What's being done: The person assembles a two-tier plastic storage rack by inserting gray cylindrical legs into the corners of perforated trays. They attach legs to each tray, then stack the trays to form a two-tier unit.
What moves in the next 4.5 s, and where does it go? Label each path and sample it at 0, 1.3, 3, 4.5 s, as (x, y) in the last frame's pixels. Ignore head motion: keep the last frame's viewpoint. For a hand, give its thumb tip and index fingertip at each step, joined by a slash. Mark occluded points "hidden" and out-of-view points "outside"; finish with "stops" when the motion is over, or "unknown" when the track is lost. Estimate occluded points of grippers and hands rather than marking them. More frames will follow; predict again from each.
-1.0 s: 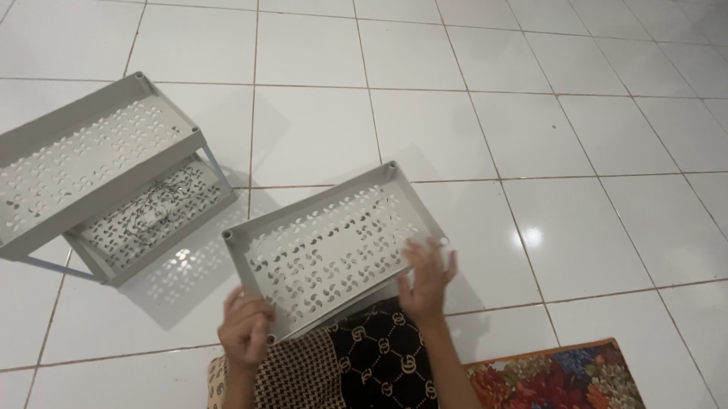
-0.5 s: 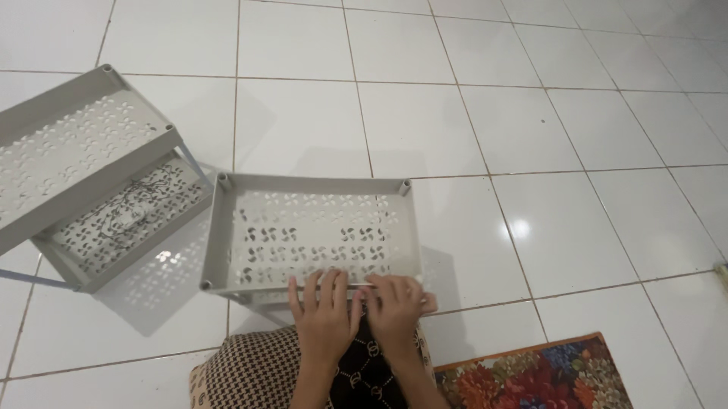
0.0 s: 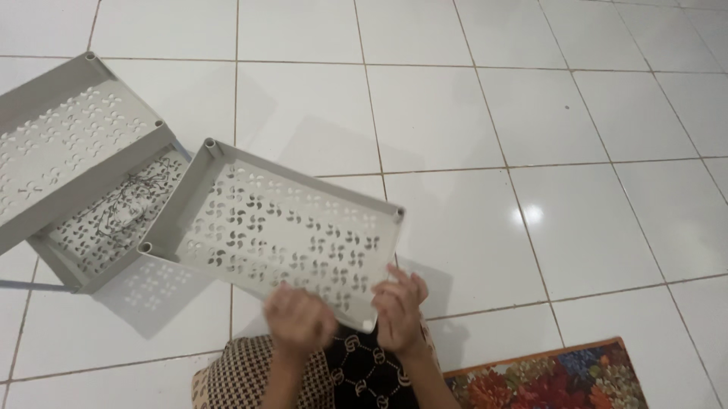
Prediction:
gray two-tier plastic rack: (276, 233) (303, 235) (322, 194) (344, 182)
gray two-tier plastic rack: (80, 176) (80, 176) (80, 176) (226, 187)
left hand: (327, 301)/(321, 307) (311, 348)/(311, 336) (178, 307)/(167, 294) (277, 294)/(257, 271)
right hand: (380, 302)/(374, 302) (397, 296)/(384, 292) (267, 303)/(265, 300) (295, 275)/(305, 242)

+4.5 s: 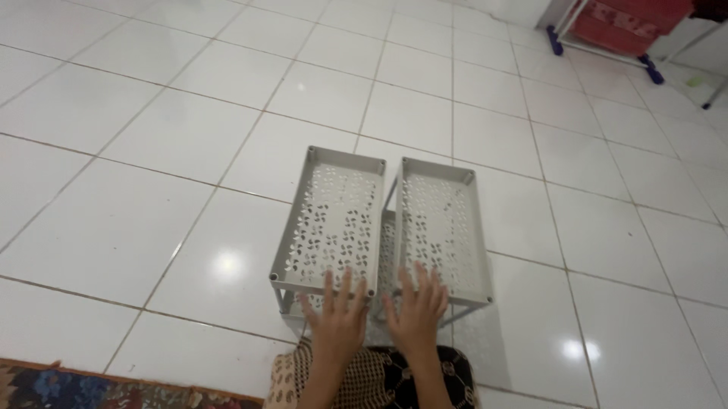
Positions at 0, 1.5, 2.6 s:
gray two-tier plastic rack: (332, 229) (337, 250) (334, 248)
left hand: (366, 306)/(359, 284) (400, 318)/(392, 303) (400, 278)/(391, 257)
right hand: (385, 295)/(398, 273) (410, 308)/(415, 307) (410, 280)/(419, 257)

